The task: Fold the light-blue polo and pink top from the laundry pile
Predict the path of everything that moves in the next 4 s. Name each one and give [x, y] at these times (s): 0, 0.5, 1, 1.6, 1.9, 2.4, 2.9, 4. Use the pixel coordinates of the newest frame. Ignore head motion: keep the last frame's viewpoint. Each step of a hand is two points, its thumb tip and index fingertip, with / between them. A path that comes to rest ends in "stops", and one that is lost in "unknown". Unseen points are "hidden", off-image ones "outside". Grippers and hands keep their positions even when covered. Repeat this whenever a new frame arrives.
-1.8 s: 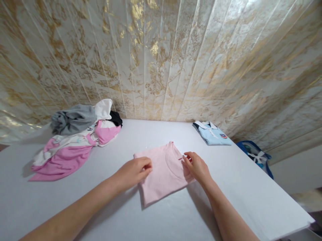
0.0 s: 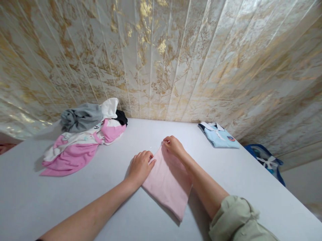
light pink top: [168, 181] [169, 182] [170, 178] [168, 169] [171, 174] [175, 177] stops
left hand: [154, 160]/[153, 160] [152, 160]/[152, 162] [152, 159]/[153, 158] [177, 202]/[180, 182] [166, 180]/[166, 164] [172, 194]/[172, 175] [175, 209]/[178, 182] [175, 209]/[178, 182]
right hand: [167, 143]/[164, 141] [167, 142]/[166, 143] [185, 145]/[182, 142] [190, 155]/[189, 155] [185, 161]/[182, 153] [182, 158]/[177, 153] [172, 154]/[172, 153] [172, 152]/[173, 155]

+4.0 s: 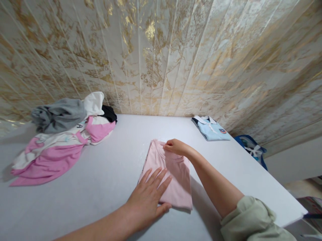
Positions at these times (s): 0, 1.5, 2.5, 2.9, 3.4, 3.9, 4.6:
light pink top: [168, 172] [148, 148] [148, 154] stops
left hand: [169, 206]/[172, 179] [157, 171]/[154, 155] [161, 139]/[164, 135] [163, 133]/[165, 129] [161, 133]/[165, 132] stops
right hand: [165, 148]/[166, 151] [158, 153]/[161, 142] [161, 152]/[163, 141] [160, 151]/[162, 141] [160, 151]/[164, 141] [159, 154]/[163, 143] [162, 159]/[163, 147]

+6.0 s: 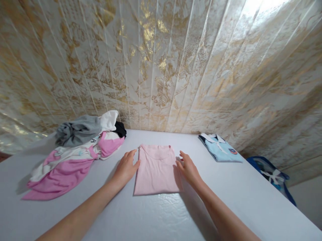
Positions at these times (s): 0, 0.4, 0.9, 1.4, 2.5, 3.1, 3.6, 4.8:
light pink top: [157, 169] [156, 170] [160, 174] [164, 183] [228, 136] [219, 141] [218, 142] [224, 145]
left hand: [139, 160]/[138, 150] [141, 162]/[140, 154] [149, 165]/[145, 162] [160, 169]/[158, 162] [159, 170]/[158, 168] stops
right hand: [176, 162]/[177, 152] [173, 158]/[174, 159] [174, 165]/[174, 162] [155, 176]/[161, 174] [229, 136]/[227, 137] [220, 137]/[220, 138] [231, 144]/[228, 143] [207, 140]/[208, 138]

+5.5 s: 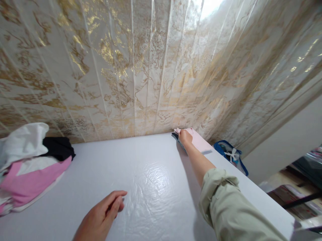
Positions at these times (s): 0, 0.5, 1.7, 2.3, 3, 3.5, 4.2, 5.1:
gray t-shirt: hidden hidden hidden hidden outside outside outside [129, 185]
left hand: [122, 200]/[124, 195] [121, 201]/[123, 196] [122, 201]/[124, 196] [122, 201]/[125, 196] [118, 203]/[126, 201] [105, 206]/[117, 198] outside [104, 169]/[104, 157]
right hand: [180, 133]/[180, 134] [183, 141]/[186, 139] [197, 155]/[191, 148] [195, 150]/[195, 144] [183, 150]/[184, 148] [138, 194]/[133, 183] [140, 193]/[134, 183] [157, 168]/[150, 163]

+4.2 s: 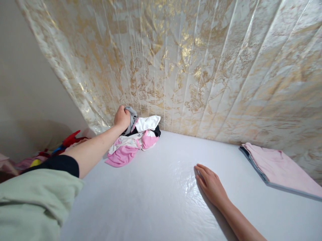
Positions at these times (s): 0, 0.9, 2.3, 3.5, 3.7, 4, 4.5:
gray t-shirt: [130, 120] [193, 165] [192, 173] [191, 168] [194, 183] [193, 188] [193, 197]
left hand: [127, 111]/[129, 112] [183, 146]/[181, 140] [153, 130]/[155, 128] [159, 188]/[160, 189] [160, 199]/[157, 202] [177, 164]/[179, 165] [181, 149]/[180, 149]
right hand: [198, 177]/[194, 168] [220, 165]/[211, 160] [291, 208]/[274, 204] [227, 184]/[223, 182] [245, 204]/[240, 202] [223, 189]/[218, 183] [225, 171]/[220, 173]

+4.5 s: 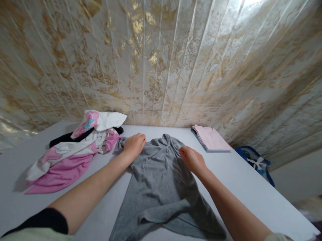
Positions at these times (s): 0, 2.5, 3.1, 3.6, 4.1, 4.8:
gray t-shirt: [160, 184] [153, 183] [153, 183] [160, 184] [158, 180] [161, 181]
right hand: [182, 152]/[180, 155] [183, 148]/[183, 144] [183, 148]/[183, 144] [186, 148]/[186, 144] [193, 145]/[192, 144] [185, 142]/[183, 139]

